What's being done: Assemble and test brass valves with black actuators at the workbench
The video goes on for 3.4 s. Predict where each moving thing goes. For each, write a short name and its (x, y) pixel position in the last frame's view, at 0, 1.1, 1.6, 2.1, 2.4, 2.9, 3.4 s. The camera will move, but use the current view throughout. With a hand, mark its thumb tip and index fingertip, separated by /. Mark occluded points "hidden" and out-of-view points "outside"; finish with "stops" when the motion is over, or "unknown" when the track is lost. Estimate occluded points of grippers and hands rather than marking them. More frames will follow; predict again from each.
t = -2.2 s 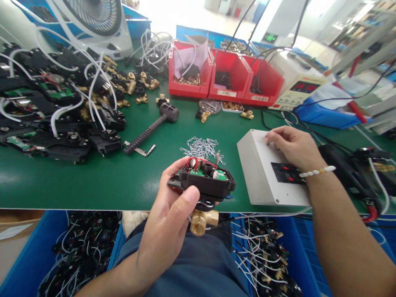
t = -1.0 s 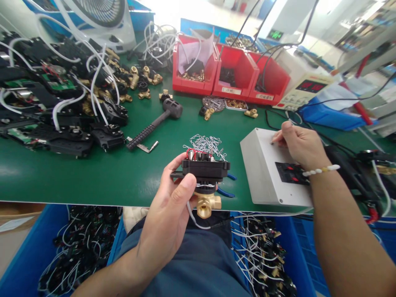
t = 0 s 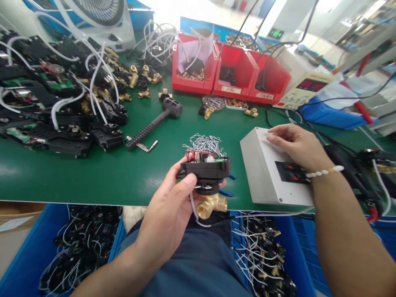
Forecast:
black actuator with brass valve attached: (206, 180) (175, 191) (214, 182) (204, 180) (202, 181) (198, 177) (196, 178)
white test cable with black connector: (283, 215) (283, 215) (283, 215) (283, 215) (283, 215) (286, 227) (285, 226)
left hand: (193, 170)/(200, 157) (180, 177)/(209, 187) (193, 170)/(206, 159) (200, 175)/(195, 163) (197, 172)/(191, 160) (183, 164)/(191, 161) (180, 163)/(190, 161)
right hand: (266, 137)/(268, 137) (270, 135)/(270, 136) (273, 134)/(271, 137) (251, 214)/(245, 209) (222, 228)/(215, 217) (220, 234)/(214, 229) (219, 236)/(211, 230)

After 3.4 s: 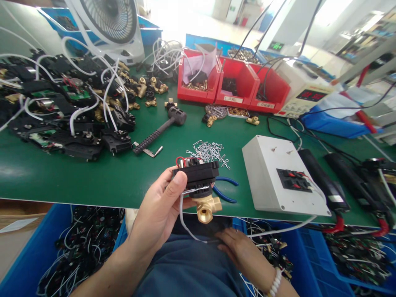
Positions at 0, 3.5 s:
white test cable with black connector: (285, 232) (313, 263)
left hand: (185, 169)/(194, 167) (170, 187)/(175, 177)
right hand: (221, 244)/(213, 237) (233, 225)/(231, 221)

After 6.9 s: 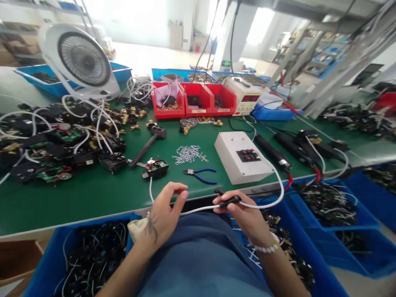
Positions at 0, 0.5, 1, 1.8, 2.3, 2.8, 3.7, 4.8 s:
black actuator with circuit board and white lead: (156, 169) (156, 169) (156, 169) (156, 169) (154, 169) (168, 172) (185, 197) (175, 182)
white test cable with black connector: (263, 206) (278, 207) (279, 201) (281, 202) (261, 197) stops
left hand: (185, 192)/(187, 191) (212, 208)/(215, 197) (218, 212)/(219, 204) (222, 217)/(221, 212) (164, 169)/(152, 162) (171, 178)/(162, 162) (193, 214)/(181, 177) (134, 144)/(131, 137)
right hand: (226, 203)/(221, 199) (252, 205)/(240, 197) (254, 205)/(241, 199) (247, 211)/(235, 206) (235, 238)/(232, 241) (237, 135)/(234, 137) (237, 135)/(232, 142) (214, 171)/(210, 175)

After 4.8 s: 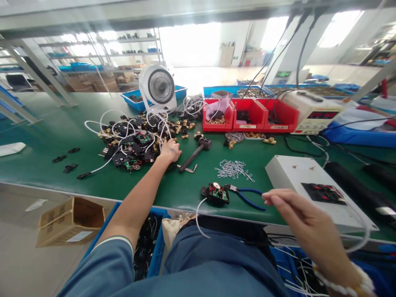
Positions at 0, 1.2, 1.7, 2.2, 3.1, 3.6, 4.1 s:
black actuator with circuit board and white lead: (217, 195) (217, 195) (217, 195) (221, 194) (210, 185) (210, 190) (226, 203)
brass valve with black round collar: hidden hidden (259, 239) (246, 248) (257, 240) (257, 249) (243, 237)
right hand: (271, 197)/(264, 200) (232, 256)/(227, 224) (259, 261)/(248, 222) (243, 266)/(245, 232) (259, 267)/(259, 228) (260, 276)/(254, 232) (255, 251)/(238, 224)

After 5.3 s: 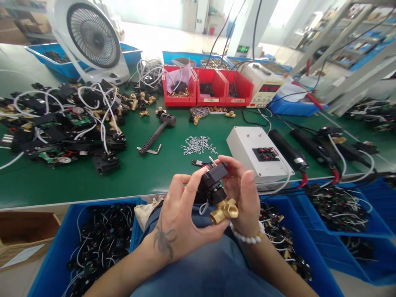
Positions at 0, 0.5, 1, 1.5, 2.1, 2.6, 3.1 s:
black actuator with circuit board and white lead: (212, 179) (211, 177) (184, 166) stops
brass valve with black round collar: (223, 209) (220, 201) (191, 177) stops
left hand: (218, 212)/(206, 166) (220, 206)/(205, 169) (190, 181)/(179, 160) (191, 181)/(179, 160) stops
right hand: (246, 169)/(219, 161) (237, 151)/(216, 158) (210, 149)/(213, 147) (207, 154)/(211, 151) (210, 152)/(214, 148) (209, 147)/(214, 143) (201, 150)/(204, 146)

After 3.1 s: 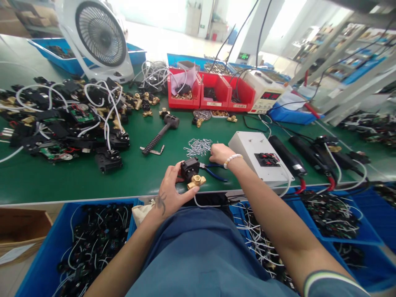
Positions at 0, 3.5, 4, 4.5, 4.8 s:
blue-handled pliers: (213, 171) (213, 171) (213, 171) (227, 159) (227, 160)

